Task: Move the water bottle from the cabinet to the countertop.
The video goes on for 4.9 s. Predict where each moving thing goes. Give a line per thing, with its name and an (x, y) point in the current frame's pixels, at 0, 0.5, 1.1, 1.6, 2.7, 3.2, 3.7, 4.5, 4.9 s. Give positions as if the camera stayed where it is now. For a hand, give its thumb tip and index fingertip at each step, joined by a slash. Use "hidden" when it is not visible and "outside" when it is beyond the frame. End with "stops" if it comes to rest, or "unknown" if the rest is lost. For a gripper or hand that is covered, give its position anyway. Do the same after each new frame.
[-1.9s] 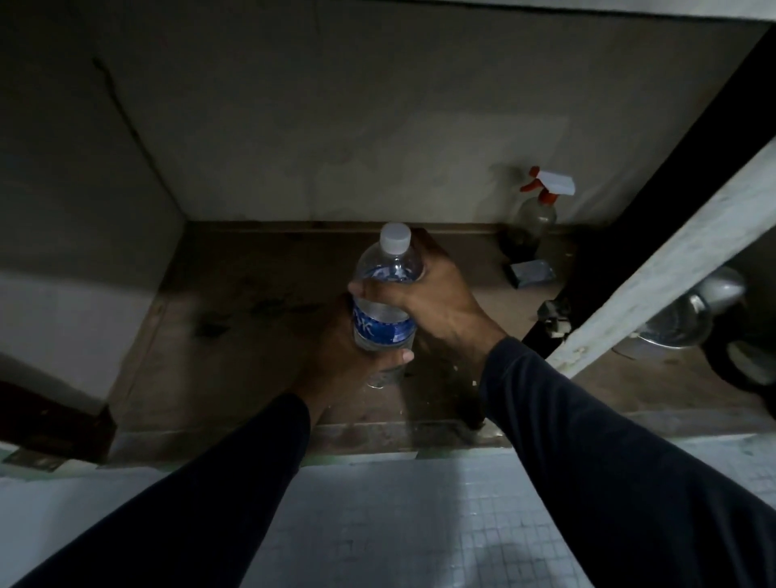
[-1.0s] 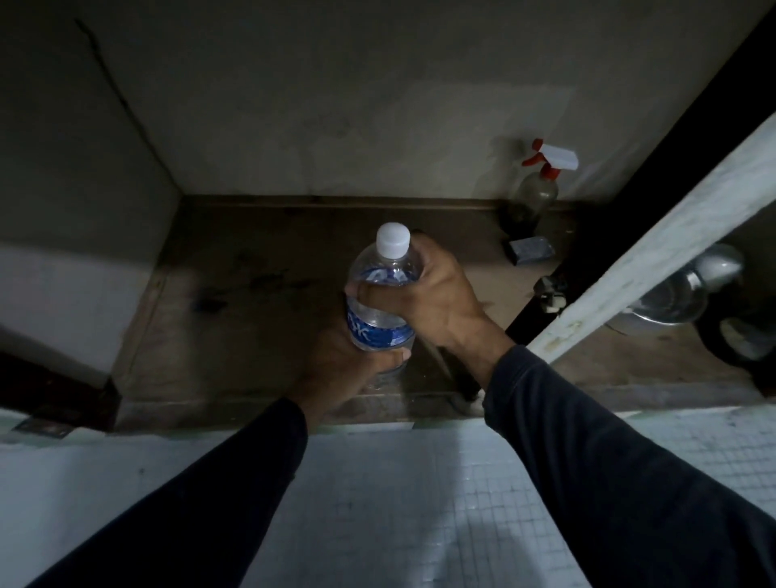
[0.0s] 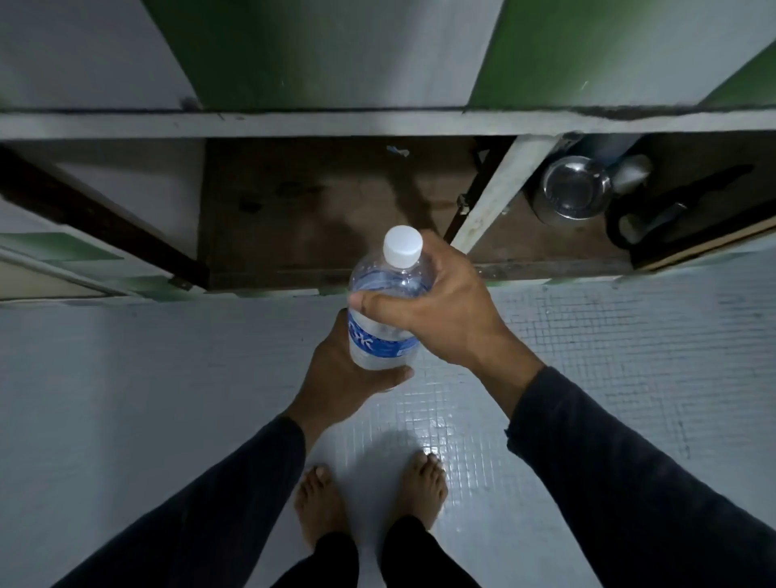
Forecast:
clear water bottle with blue label: (388, 313) (412, 211) hidden hidden hidden hidden outside outside outside
left hand: (414, 369)/(388, 315) (497, 374)/(418, 156) unknown

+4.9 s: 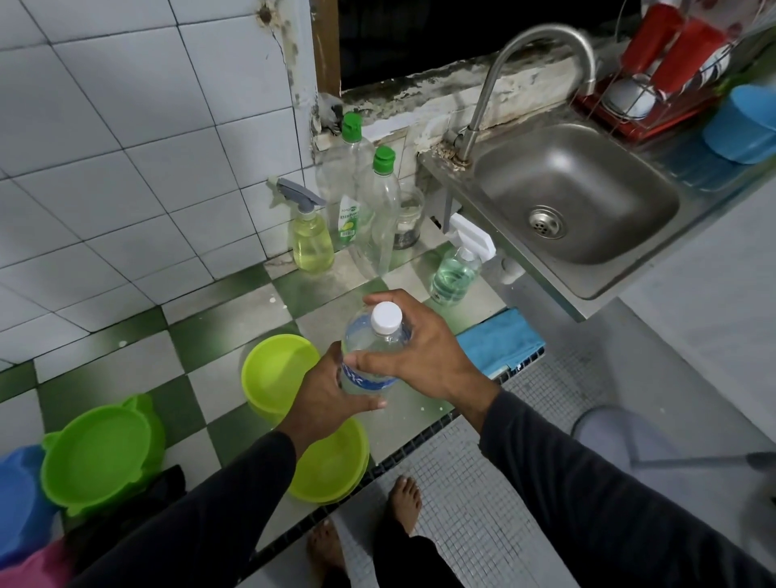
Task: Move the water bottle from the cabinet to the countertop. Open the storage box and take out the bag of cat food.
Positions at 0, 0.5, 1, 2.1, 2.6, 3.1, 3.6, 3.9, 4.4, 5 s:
left hand: (385, 405)/(365, 354) (377, 407)/(364, 358) (357, 389)/(339, 340) outside/(158, 565) outside outside outside outside outside outside
right hand: (348, 356)/(368, 303) (350, 364)/(372, 301) (397, 388)/(426, 318) (367, 555)/(362, 484) outside outside outside outside outside outside

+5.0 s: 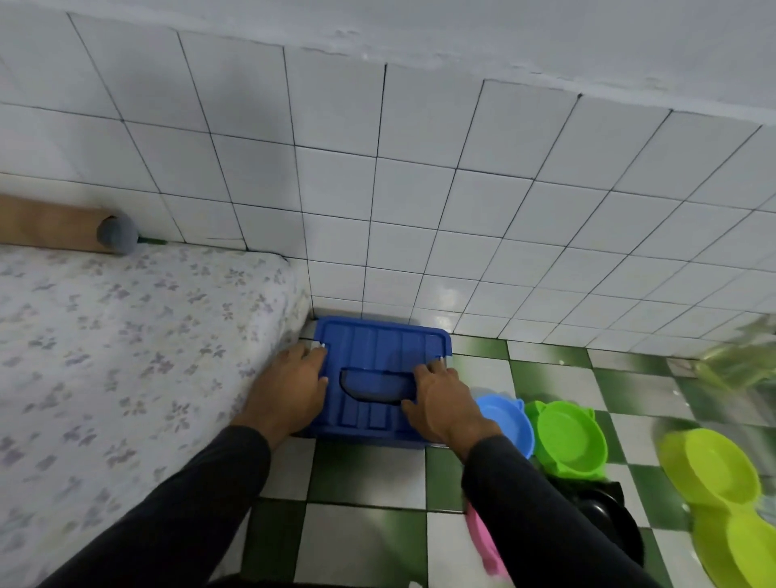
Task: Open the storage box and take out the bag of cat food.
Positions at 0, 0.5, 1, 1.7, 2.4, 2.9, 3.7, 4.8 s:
blue storage box lid with handle: (377, 379) (377, 379) (377, 379) (377, 379) (379, 379) (351, 347) (124, 334) (82, 337)
left hand: (320, 381)/(317, 355) (315, 369)/(319, 354) (316, 365)/(320, 365) (300, 362)/(300, 343) (314, 361)/(311, 335) (270, 322)/(271, 297) (40, 319)/(56, 323) (194, 313)/(192, 295)
right hand: (404, 399)/(416, 374) (430, 398)/(437, 360) (433, 385)/(444, 355) (457, 369)/(464, 353) (440, 384)/(448, 349) (419, 341)/(424, 318) (201, 321)/(210, 295) (278, 333)/(293, 318)

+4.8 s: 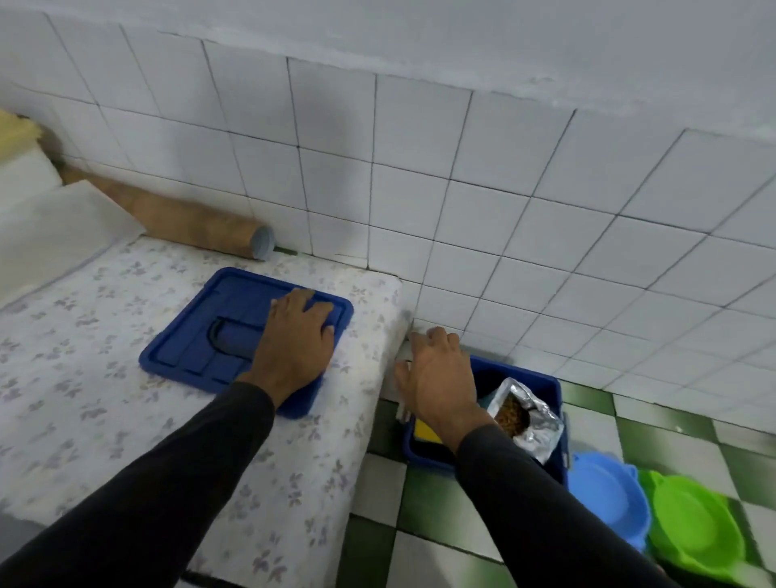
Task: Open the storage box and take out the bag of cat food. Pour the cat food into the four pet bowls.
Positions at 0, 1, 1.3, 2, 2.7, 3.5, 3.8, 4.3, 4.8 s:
blue storage box lid with handle: (246, 339) (276, 341) stops
open light-blue foil cat food bag: (521, 418) (517, 426) (515, 423) (522, 420) (514, 423) (538, 412) (561, 406) (603, 444) (666, 484)
left hand: (325, 326)/(322, 308) (514, 375)/(514, 380) (505, 368)/(507, 382) (502, 366)/(506, 372) (496, 360)/(504, 369) (486, 387)/(507, 369) (494, 380)/(514, 358) (526, 415)/(544, 391) (575, 451)/(594, 417)
right hand: (402, 358)/(413, 344) (529, 472)/(527, 456) (524, 469)/(526, 458) (531, 460)/(533, 444) (537, 463)/(536, 454) (582, 435)/(583, 436) (606, 416)/(617, 423) (647, 428)/(673, 453) (717, 464)/(746, 490)

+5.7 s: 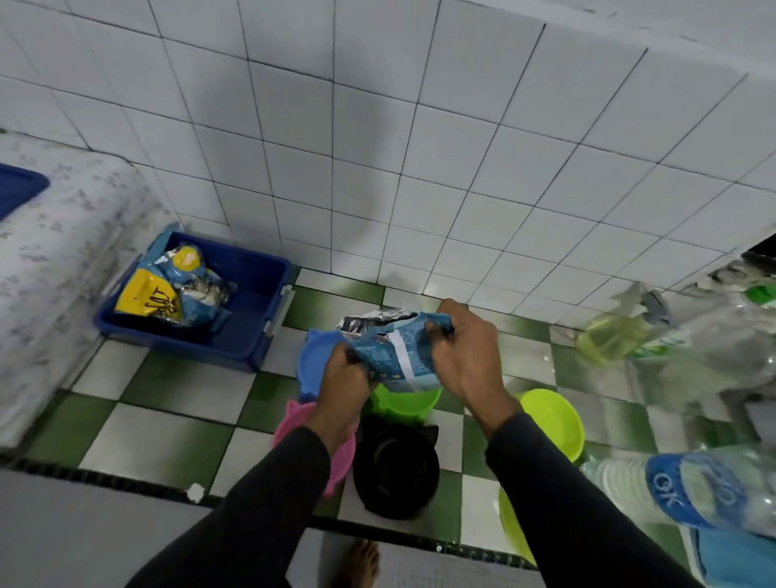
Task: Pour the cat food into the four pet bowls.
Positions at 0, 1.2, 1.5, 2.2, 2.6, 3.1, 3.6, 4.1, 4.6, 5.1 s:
open light-blue foil cat food bag: (398, 352) (388, 357) (388, 357) (383, 356) (380, 356) (378, 358) stops
left hand: (370, 366)/(375, 349) (378, 373)/(390, 354) (381, 373)/(391, 354) (384, 378)/(392, 359) (380, 377)/(390, 363) (380, 378)/(389, 364) stops
right hand: (436, 327)/(438, 333) (400, 326)/(402, 321) (394, 324)/(395, 318) (382, 320)/(387, 321) (374, 320)/(379, 320) (371, 322)/(377, 323) (369, 323)/(376, 322) (368, 320)/(373, 321) stops

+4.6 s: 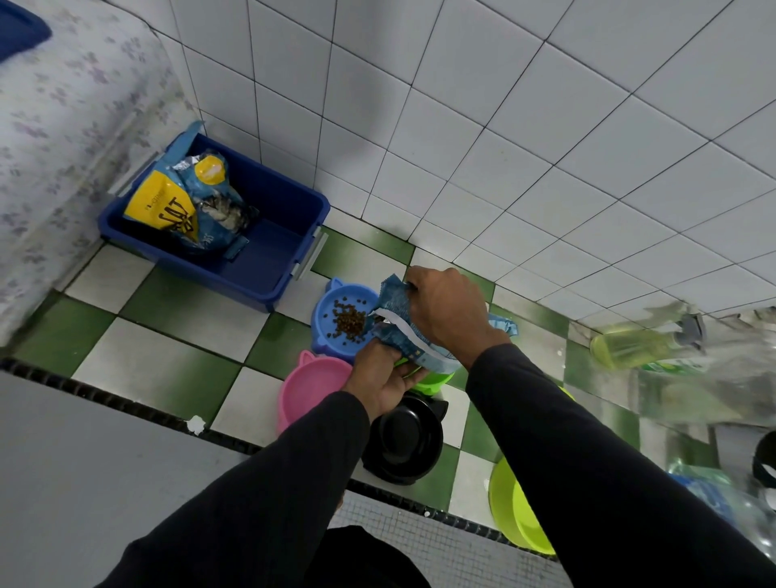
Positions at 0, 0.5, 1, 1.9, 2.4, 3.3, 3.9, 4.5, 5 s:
open light-blue foil cat food bag: (407, 326) (404, 325) (409, 325) (454, 336) (496, 354) (501, 366) (492, 366) stops
left hand: (405, 351)/(412, 334) (403, 351)/(410, 334) (408, 355)/(413, 330) (420, 360)/(425, 317) (469, 376)/(474, 340) (481, 384)/(480, 360) (476, 387)/(487, 376) (471, 385)/(482, 373) (472, 383)/(482, 370)
right hand: (407, 285)/(411, 285) (408, 284)/(412, 286) (419, 288)/(423, 294) (501, 322)/(494, 302) (542, 334)/(537, 315) (533, 338)/(526, 334) (510, 331)/(509, 328) (501, 326)/(500, 326) (496, 326)/(499, 324)

